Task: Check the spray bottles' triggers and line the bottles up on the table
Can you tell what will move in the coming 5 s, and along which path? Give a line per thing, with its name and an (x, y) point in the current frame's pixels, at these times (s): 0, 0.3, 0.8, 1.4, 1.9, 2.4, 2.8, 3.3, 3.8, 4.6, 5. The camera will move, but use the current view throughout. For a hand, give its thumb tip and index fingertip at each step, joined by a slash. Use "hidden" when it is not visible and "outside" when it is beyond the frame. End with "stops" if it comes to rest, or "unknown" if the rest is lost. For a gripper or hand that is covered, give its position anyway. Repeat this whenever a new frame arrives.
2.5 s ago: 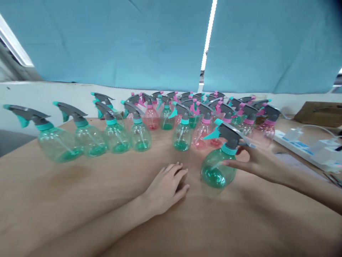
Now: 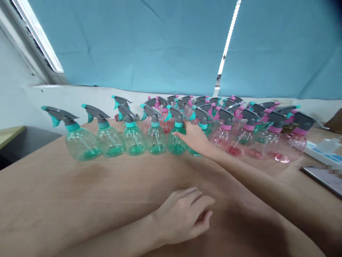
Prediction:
green spray bottle: (200, 134) (200, 134) (203, 134) (211, 147) (220, 180) (231, 186) (246, 164) (244, 155) (250, 152) (244, 152) (243, 154)
left hand: (208, 212)/(214, 207) (204, 206)/(210, 199) (202, 202)/(213, 197) (196, 189)/(199, 175) (210, 211)/(204, 169) (221, 224)/(212, 176) (212, 197)/(203, 169) (204, 188)/(200, 169) (204, 188)/(202, 170) stops
right hand: (174, 133)/(182, 126) (191, 135)/(192, 129) (200, 133)/(207, 124) (203, 152)/(215, 149) (223, 192)/(206, 157) (217, 174)/(208, 161) (221, 161)/(217, 151) (223, 146)/(226, 146) (229, 144)/(235, 148) (225, 147)/(216, 137) (223, 150)/(213, 143)

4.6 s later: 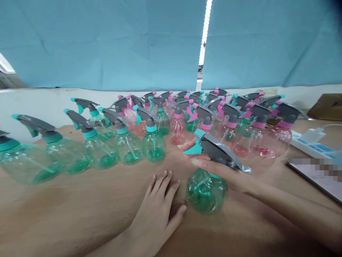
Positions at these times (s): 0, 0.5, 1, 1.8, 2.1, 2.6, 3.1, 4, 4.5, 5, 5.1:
right hand: (194, 164)/(186, 149) (194, 166)/(184, 156) (194, 163)/(186, 158) unknown

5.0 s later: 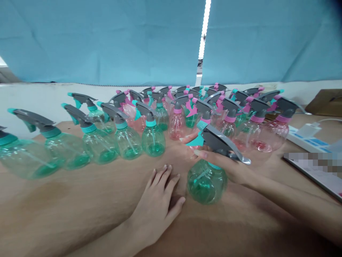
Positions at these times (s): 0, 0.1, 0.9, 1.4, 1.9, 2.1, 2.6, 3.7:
right hand: (198, 154)/(197, 157) (198, 154)/(196, 157) (202, 161)/(197, 166) (206, 163)/(218, 165) unknown

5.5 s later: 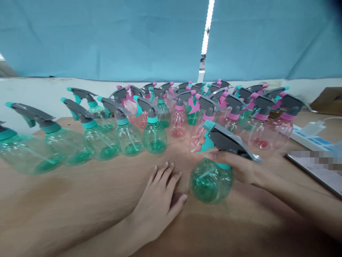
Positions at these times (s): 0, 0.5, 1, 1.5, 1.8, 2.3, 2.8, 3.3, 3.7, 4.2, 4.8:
green spray bottle: hidden (213, 172) (213, 172) (213, 171) (213, 172) (213, 172) (213, 172) (213, 171) (214, 170) (210, 169) (190, 146)

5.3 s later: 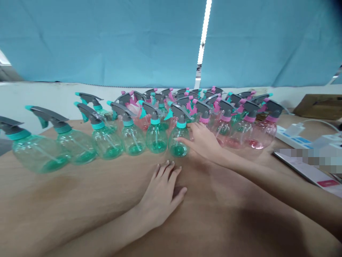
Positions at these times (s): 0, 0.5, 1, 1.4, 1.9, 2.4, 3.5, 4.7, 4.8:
pink spray bottle: (203, 126) (203, 126) (203, 126) (203, 126) (203, 126) (205, 128) (269, 190) (273, 142) (272, 140)
left hand: (184, 188)/(181, 171) (184, 188)/(181, 170) (184, 189)/(181, 171) (184, 188)/(182, 171) (183, 187)/(182, 171) (183, 185)/(182, 169) (239, 214)/(224, 170) (207, 181)/(204, 163) (206, 182)/(204, 163)
right hand: (177, 139)/(185, 129) (177, 136)/(185, 125) (177, 134)/(185, 124) (178, 136)/(186, 120) (207, 138)/(205, 135) (197, 133)/(206, 118) (251, 187)/(247, 167) (234, 137)/(237, 135) (235, 137)/(239, 136)

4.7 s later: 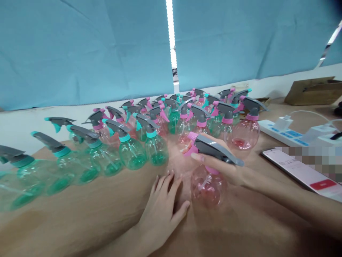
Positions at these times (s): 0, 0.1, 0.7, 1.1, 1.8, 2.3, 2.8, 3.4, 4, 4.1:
pink spray bottle: (209, 178) (208, 176) (201, 175) (200, 178) (202, 176) (203, 177) stops
right hand: (194, 157)/(197, 154) (195, 157)/(200, 155) (194, 159)/(211, 162) (196, 160)/(206, 162) (195, 162)/(193, 157) (195, 162)/(194, 156) unknown

